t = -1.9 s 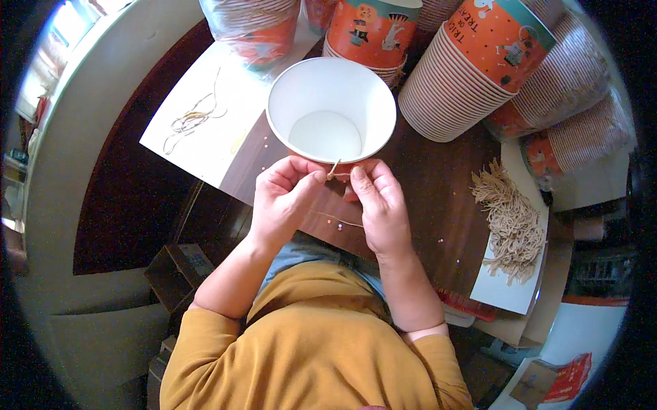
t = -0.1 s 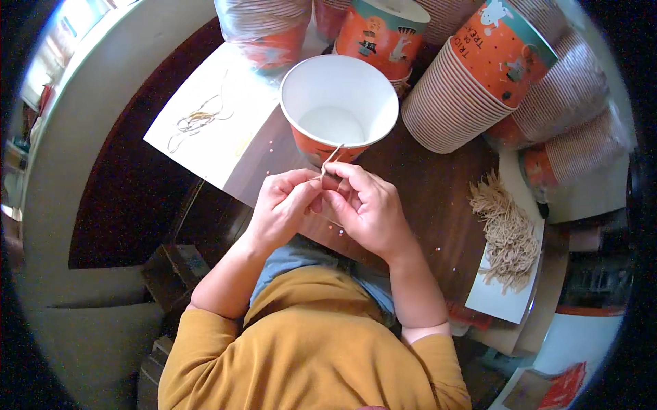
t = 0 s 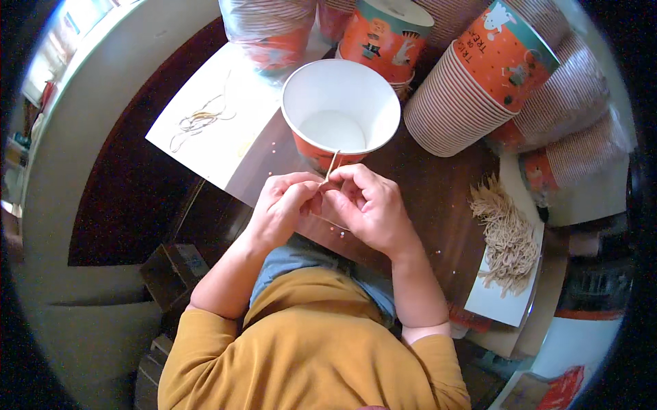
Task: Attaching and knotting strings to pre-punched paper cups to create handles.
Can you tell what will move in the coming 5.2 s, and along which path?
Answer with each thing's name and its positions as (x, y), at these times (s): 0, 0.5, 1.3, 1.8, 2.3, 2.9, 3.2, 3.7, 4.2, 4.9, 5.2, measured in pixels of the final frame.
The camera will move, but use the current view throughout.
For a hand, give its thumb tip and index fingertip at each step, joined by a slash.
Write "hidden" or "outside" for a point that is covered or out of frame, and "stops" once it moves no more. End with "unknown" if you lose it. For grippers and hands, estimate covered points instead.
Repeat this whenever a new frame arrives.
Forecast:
orange Halloween paper cup: (339, 113) (339, 115) (338, 115) (339, 117) (335, 120) (338, 122) (332, 135) (407, 186) (413, 206) stops
beige twine string: (327, 178) (335, 184) (339, 182) (338, 187) (320, 206) (361, 221) (376, 224) (449, 188) (455, 225) (402, 187) (405, 188)
left hand: (313, 183)/(328, 191) (320, 185)/(323, 180) (330, 182)/(331, 181) (326, 187)/(327, 193) (315, 219)/(313, 221) (352, 271)/(348, 270) (374, 274)/(375, 269) (340, 229)/(337, 236) (442, 175)/(425, 189) (383, 202)/(380, 205) (384, 185)/(372, 174)
right hand: (332, 193)/(336, 179) (340, 190)/(346, 185) (346, 191)/(351, 186) (351, 187)/(355, 183) (327, 205)/(324, 187) (368, 177)/(363, 163) (370, 214)/(368, 191) (497, 165)/(483, 163) (438, 178)/(416, 147) (418, 176)/(415, 172) (400, 187)/(381, 127)

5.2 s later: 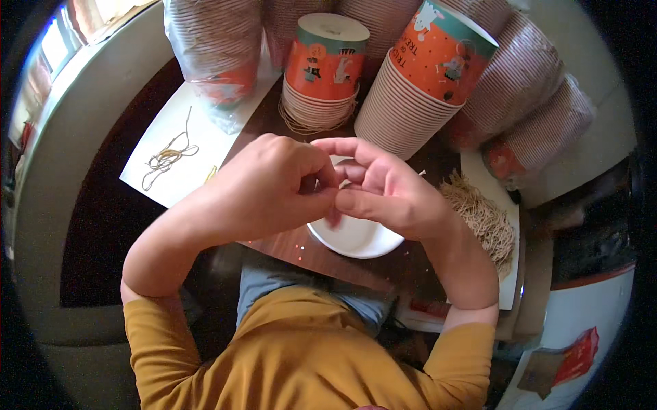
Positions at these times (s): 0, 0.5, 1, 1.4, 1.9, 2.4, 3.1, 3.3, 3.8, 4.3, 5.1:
orange Halloween paper cup: (355, 228) (355, 228) (345, 199) (339, 209) (334, 220) (333, 221) (346, 207) (351, 208) (354, 212) (350, 214) (367, 201)
beige twine string: (352, 198) (358, 200) (383, 216) (380, 228) (360, 237) (336, 247) (372, 224) (365, 232) (364, 237) (331, 243) (401, 217)
left hand: (328, 198)/(316, 190) (303, 224)/(315, 207) (280, 243)/(289, 229) (276, 252)/(285, 241) (277, 258)/(264, 235) (282, 236)/(283, 233) (287, 211)/(292, 219) (286, 215)/(292, 222) (299, 216)/(302, 210) (292, 213)/(296, 205) (308, 205)/(311, 192)
right hand: (336, 196)/(319, 146) (337, 215)/(338, 212) (368, 298)/(368, 287) (365, 279)/(371, 273) (365, 286)/(368, 279) (347, 296)/(348, 283) (348, 279)/(352, 270) (351, 278)/(353, 269) (350, 281)/(350, 271) (323, 289)/(325, 273) (380, 279)/(384, 272)

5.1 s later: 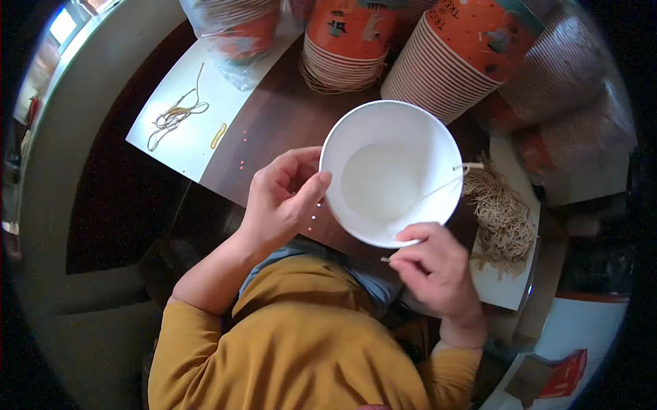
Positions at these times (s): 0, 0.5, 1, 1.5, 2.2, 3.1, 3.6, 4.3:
orange Halloween paper cup: (391, 174) (389, 173) (375, 175) (375, 176) (377, 176) (375, 175) (371, 165) (394, 149)
beige twine string: (426, 197) (417, 188) (447, 144) (449, 144) (448, 144) (443, 149) (398, 181) (420, 163)
left hand: (323, 172)/(327, 158) (319, 182)/(337, 147) (337, 209)/(332, 192) (345, 207)/(340, 190) unknown
right hand: (395, 263)/(400, 257) (466, 238)/(467, 234) (374, 195)/(377, 193) (369, 194)/(371, 190) (367, 194)/(371, 192) (364, 197)/(365, 193) (360, 211)/(367, 186) (362, 210)/(368, 192)

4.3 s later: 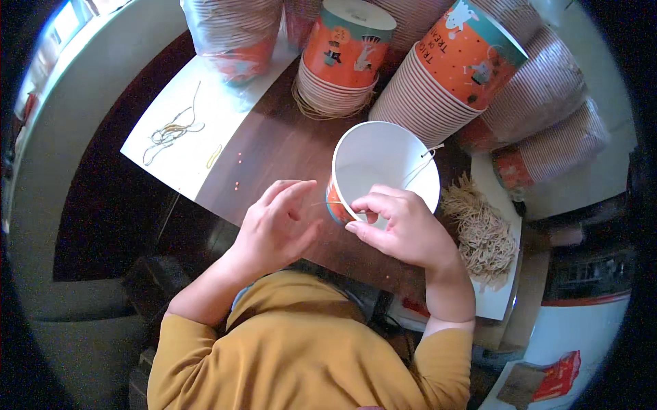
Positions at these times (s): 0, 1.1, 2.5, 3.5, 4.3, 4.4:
orange Halloween paper cup: (382, 172) (377, 197) (362, 161) (323, 137) (332, 139) (333, 138)
beige twine string: (406, 184) (332, 192) (325, 196) (303, 159) (321, 147) (326, 145)
left hand: (317, 221)/(315, 184) (337, 212)/(339, 207) (325, 213)/(322, 207) (312, 196)/(306, 190) (301, 202)/(300, 192) (304, 202)/(304, 194)
right hand: (353, 227)/(358, 211) (360, 166)/(362, 156) (346, 225)/(351, 216) (324, 193)/(312, 185) stops

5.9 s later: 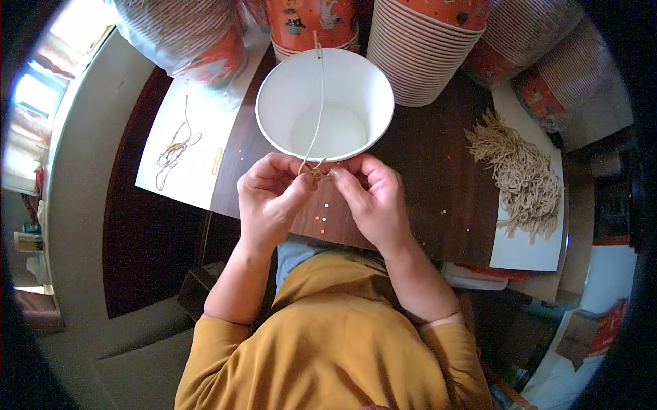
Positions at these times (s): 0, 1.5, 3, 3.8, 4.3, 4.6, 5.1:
left hand: (310, 174)/(306, 172) (314, 171)/(312, 160) (306, 165)/(310, 160) (311, 171)/(317, 168) (310, 170)/(313, 174) (306, 166)/(314, 173) (326, 175)/(325, 176)
right hand: (335, 174)/(329, 167) (336, 174)/(338, 164) (340, 182)/(338, 178) (347, 180)/(346, 171) (349, 178)/(347, 171) (346, 182)/(345, 167) (338, 181)/(340, 174)

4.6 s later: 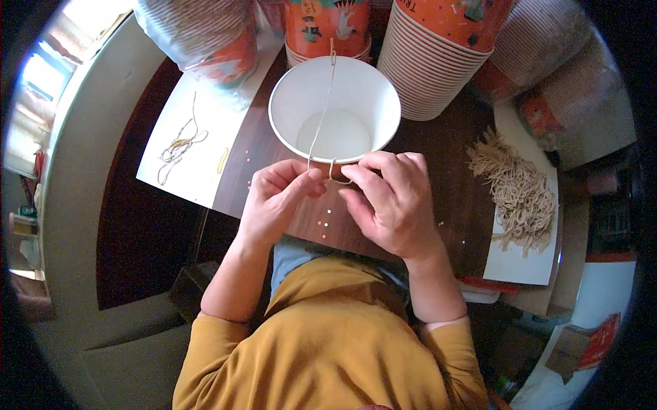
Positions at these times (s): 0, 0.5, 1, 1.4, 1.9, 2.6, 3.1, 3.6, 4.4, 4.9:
orange Halloween paper cup: (335, 111) (333, 110) (331, 109) (331, 117) (345, 109) (279, 47) outside outside (326, 41) (327, 42)
beige twine string: (320, 123) (326, 119) (309, 112) (315, 113) (313, 108) (356, 101) hidden hidden hidden hidden
short stack of orange cups with string handles: (328, 31) (328, 31) (328, 31) (328, 31) (328, 31) (328, 31) (328, 31) (328, 31) (327, 103) (327, 106)
left hand: (315, 171)/(321, 179) (333, 181)/(331, 182) (308, 167)/(314, 173) (319, 175)/(319, 183) (285, 162)/(282, 180) (206, 111)/(237, 85) outside outside (313, 41)/(260, 13) (379, 294)/(420, 268)
right hand: (352, 189)/(353, 174) (344, 188)/(348, 181) (351, 185)/(354, 174) (329, 193)/(334, 183) (364, 179)/(365, 174) (377, 47)/(369, 2) outside outside (354, 41)/(378, 10) (481, 3)/outside

